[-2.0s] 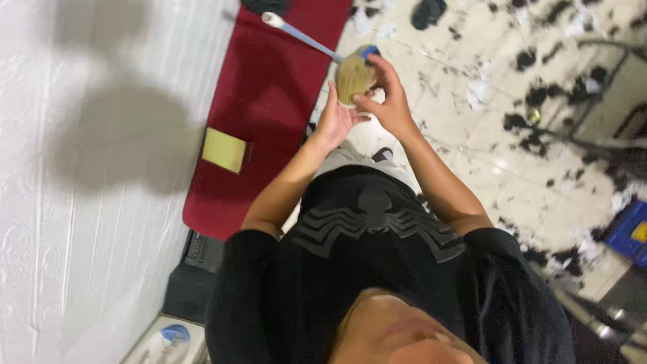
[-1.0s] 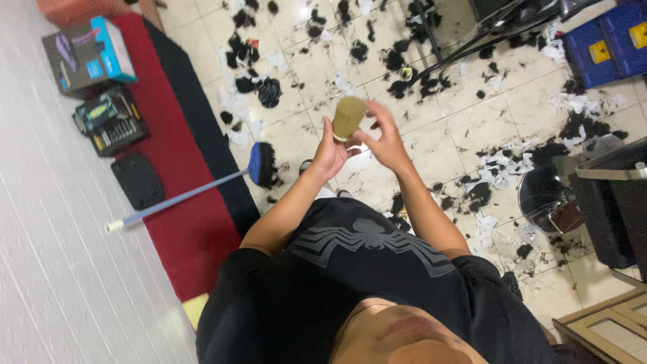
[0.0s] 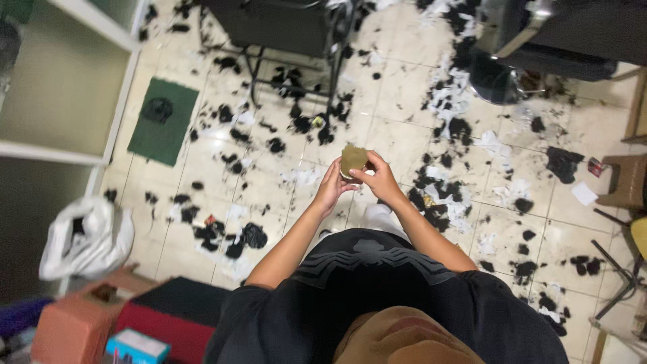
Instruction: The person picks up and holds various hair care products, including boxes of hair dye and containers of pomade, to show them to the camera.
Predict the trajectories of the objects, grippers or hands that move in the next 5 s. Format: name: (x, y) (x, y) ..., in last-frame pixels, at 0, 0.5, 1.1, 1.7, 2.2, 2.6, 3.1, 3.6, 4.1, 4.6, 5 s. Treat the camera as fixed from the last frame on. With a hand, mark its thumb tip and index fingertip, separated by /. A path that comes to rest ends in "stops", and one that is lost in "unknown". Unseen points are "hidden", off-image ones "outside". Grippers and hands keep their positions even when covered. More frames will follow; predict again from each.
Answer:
tan-bristled neck duster brush: (353, 161) (425, 80) outside outside outside outside outside hidden hidden hidden hidden
left hand: (335, 162)/(348, 155) (408, 86)/(421, 87) outside outside outside outside outside outside outside outside outside
right hand: (351, 172)/(352, 154) (429, 87)/(430, 71) outside outside outside outside outside outside outside outside outside

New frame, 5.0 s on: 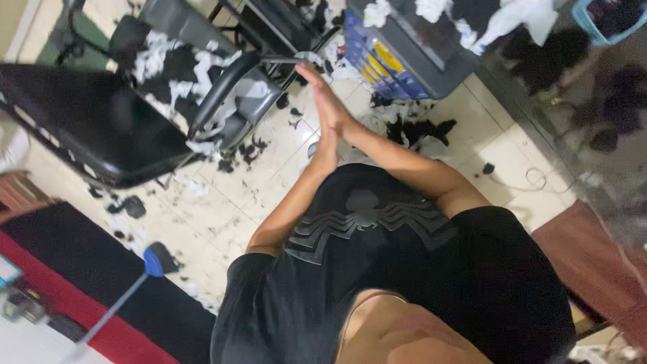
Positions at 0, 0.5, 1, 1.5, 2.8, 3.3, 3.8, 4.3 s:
left hand: (330, 129)/(321, 90) (183, 254)/(170, 246) (178, 317)/(173, 313) (123, 341)/(130, 342) outside outside outside outside
right hand: (320, 87)/(301, 64) (217, 257)/(199, 246) (162, 325)/(161, 319) (135, 335)/(140, 332) outside outside outside outside

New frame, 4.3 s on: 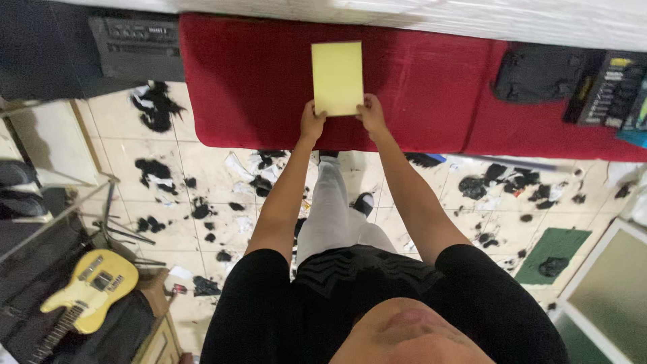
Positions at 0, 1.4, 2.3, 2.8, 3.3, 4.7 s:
yellow rectangular box: (337, 78) outside outside outside outside outside
left hand: (328, 107)/(321, 96) outside outside outside outside outside
right hand: (355, 98)/(356, 89) outside outside outside outside outside

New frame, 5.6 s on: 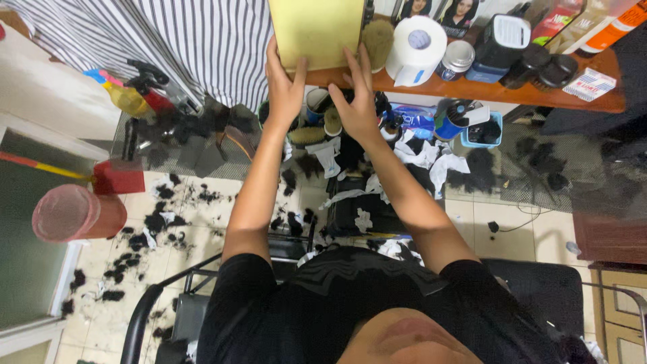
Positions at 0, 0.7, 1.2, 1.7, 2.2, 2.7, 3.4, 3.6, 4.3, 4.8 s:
left hand: (304, 61)/(280, 36) (327, 142)/(317, 118) (385, 179)/(386, 154) (423, 274)/(424, 250) (391, 271)/(388, 252) (415, 234)/(422, 226) (477, 346)/(488, 348) outside outside outside
right hand: (332, 87)/(347, 49) (364, 133)/(365, 113) (415, 167)/(419, 151) (437, 264)/(437, 248) (425, 257)/(422, 244) (456, 246)/(453, 239) outside outside outside outside

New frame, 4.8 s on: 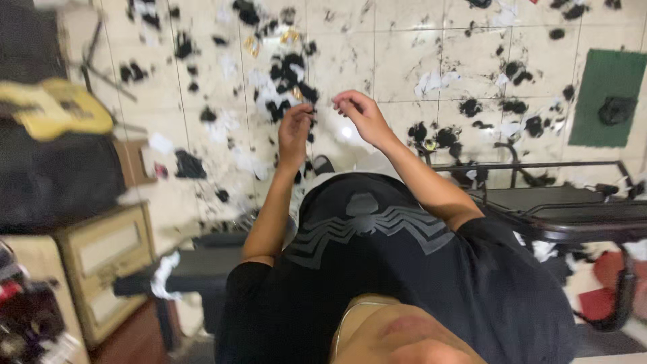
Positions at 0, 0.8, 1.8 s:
left hand: (308, 119)/(308, 107) outside outside
right hand: (342, 104)/(335, 102) outside outside

